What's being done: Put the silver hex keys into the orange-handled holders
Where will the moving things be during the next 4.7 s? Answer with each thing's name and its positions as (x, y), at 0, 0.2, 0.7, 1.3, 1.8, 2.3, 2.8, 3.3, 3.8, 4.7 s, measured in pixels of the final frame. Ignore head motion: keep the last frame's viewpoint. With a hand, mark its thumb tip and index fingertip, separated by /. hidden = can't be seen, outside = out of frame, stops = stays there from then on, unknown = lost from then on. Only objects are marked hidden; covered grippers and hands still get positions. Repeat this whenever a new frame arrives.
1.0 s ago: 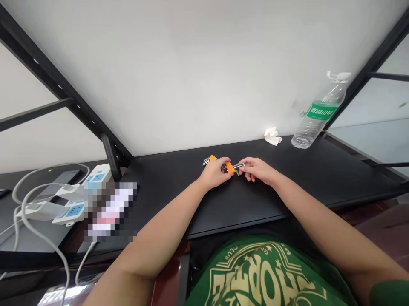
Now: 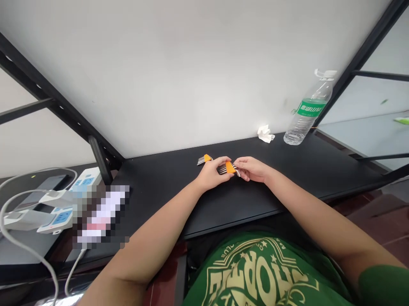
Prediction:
orange hex key holder: (229, 167) (227, 166) (219, 164) (224, 166) (220, 164) (222, 164) (223, 165) (222, 165) (227, 167) (224, 165)
bunch of silver hex keys: (224, 169) (221, 167) (223, 164) hidden hidden hidden hidden (232, 169) stops
left hand: (232, 175)/(231, 161) (228, 172)/(227, 160) (220, 169)/(221, 159) (227, 172)/(225, 163) (222, 170)/(221, 160) (224, 171)/(223, 161) (224, 172)/(225, 162) (223, 171)/(223, 161) (228, 174)/(228, 162) (225, 171)/(225, 160)
right hand: (232, 163)/(235, 168) (230, 163)/(235, 166) (244, 165)/(246, 165) (233, 169)/(231, 167) (246, 160)/(243, 159) (241, 168)/(237, 165) (239, 163)/(234, 162) (239, 172)/(235, 171) (233, 168)/(232, 167) (238, 172)/(236, 172)

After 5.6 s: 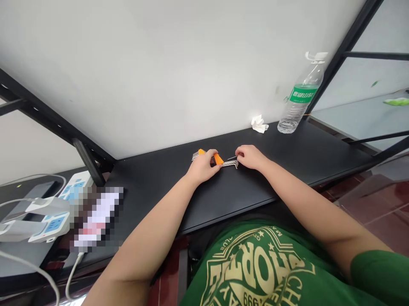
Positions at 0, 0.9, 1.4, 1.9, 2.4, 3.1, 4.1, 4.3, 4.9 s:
orange hex key holder: (218, 159) (223, 162) (221, 161) (218, 159) (218, 158) (223, 162) (207, 148) (195, 143) (202, 159)
left hand: (220, 166)/(218, 155) (225, 168)/(225, 157) (221, 167)/(222, 155) (218, 165)/(217, 153) (219, 164)/(218, 153) (224, 168)/(224, 159) (212, 153)/(205, 142) (200, 146)/(192, 137) (205, 165)/(203, 156)
right hand: (239, 157)/(236, 158) (228, 158)/(225, 160) (232, 158)/(231, 160) (242, 158)/(243, 158) (233, 166)/(230, 164) (229, 155)/(226, 156) (237, 160)/(236, 159) (239, 155)/(239, 154) (219, 152)/(218, 152)

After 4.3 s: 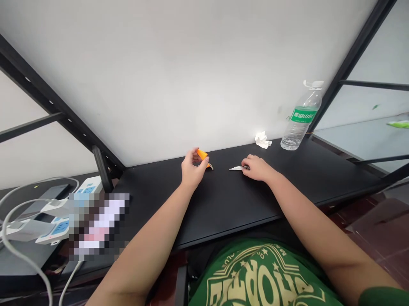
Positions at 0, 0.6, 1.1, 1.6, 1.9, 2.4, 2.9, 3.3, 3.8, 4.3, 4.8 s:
orange hex key holder: (202, 155) (207, 170) (217, 178) (217, 175) (218, 170) (217, 171) (223, 174) (224, 174) (220, 170) (218, 171) (222, 173)
large silver hex key: hidden hidden hidden (233, 174) (229, 175) (229, 173) (225, 180) (225, 180) (224, 174) (223, 175) (226, 177)
left hand: (207, 158)/(200, 149) (210, 176)/(208, 167) (220, 183)/(218, 174) (219, 181)/(217, 171) (220, 177)/(217, 167) (219, 178)/(217, 167) (224, 181)/(223, 172) (226, 181)/(227, 172) (222, 176)/(222, 165) (220, 176)/(221, 166) (224, 179)/(223, 168)
right hand: (244, 169)/(243, 167) (224, 164)/(223, 164) (243, 170)/(242, 171) (241, 177)/(242, 177) (238, 176)/(236, 178) (237, 175)/(236, 178) (227, 179)/(228, 177) (225, 180)/(228, 174) (246, 169)/(245, 170) (237, 171)/(236, 173) (234, 172)/(227, 175)

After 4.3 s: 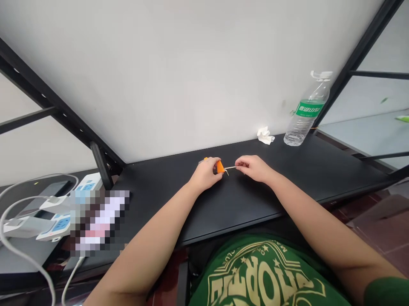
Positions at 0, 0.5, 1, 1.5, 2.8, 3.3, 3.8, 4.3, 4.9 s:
right hand: (239, 168)/(237, 169) (236, 169)/(229, 172) (249, 163)/(246, 166) (248, 170)/(248, 172) (252, 163)/(250, 166) (242, 173)/(242, 174) (236, 170)/(232, 173) (247, 162)/(244, 163) (251, 162)/(248, 164)

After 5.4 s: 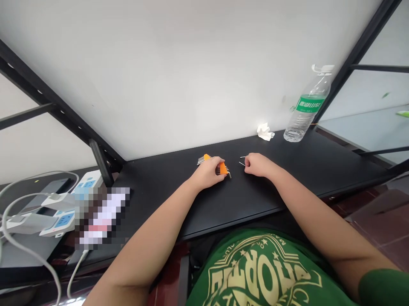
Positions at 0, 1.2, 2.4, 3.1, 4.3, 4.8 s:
right hand: (248, 168)/(248, 169) (237, 164)/(234, 160) (250, 164)/(250, 166) (237, 164)/(234, 168) (247, 170)/(249, 170) (239, 164)/(237, 167)

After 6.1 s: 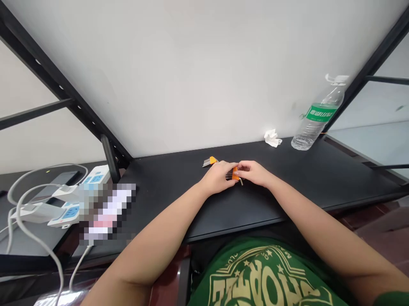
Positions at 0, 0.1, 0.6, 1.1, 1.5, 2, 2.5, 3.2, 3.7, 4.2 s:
orange hex key holder: (235, 173) (236, 174) (243, 159) (252, 154) stops
orange hex key holder: (213, 161) (213, 161) (213, 161) (225, 167) (228, 166) (230, 166) (230, 169) (221, 165) (222, 164) (226, 167)
bunch of silver hex keys: (206, 162) (206, 162) (218, 166) (230, 170) (233, 169) (237, 168) (238, 169) (239, 170) (240, 172) (236, 173)
left hand: (235, 180)/(240, 167) (235, 181)/(240, 166) (216, 165)/(211, 158) (226, 172)/(225, 163) (229, 173)/(228, 163) (231, 172)/(230, 163) (232, 175)/(230, 166) (222, 171)/(220, 167) (223, 172)/(222, 167) (227, 173)/(227, 167)
right hand: (234, 173)/(238, 174) (236, 172)/(239, 175) (242, 166)/(241, 165) (234, 171)/(233, 165) (231, 173)/(234, 168) (234, 169)/(237, 173) (234, 171)/(239, 176) (241, 166)/(250, 174) (246, 168)/(251, 168) (242, 172)/(241, 171)

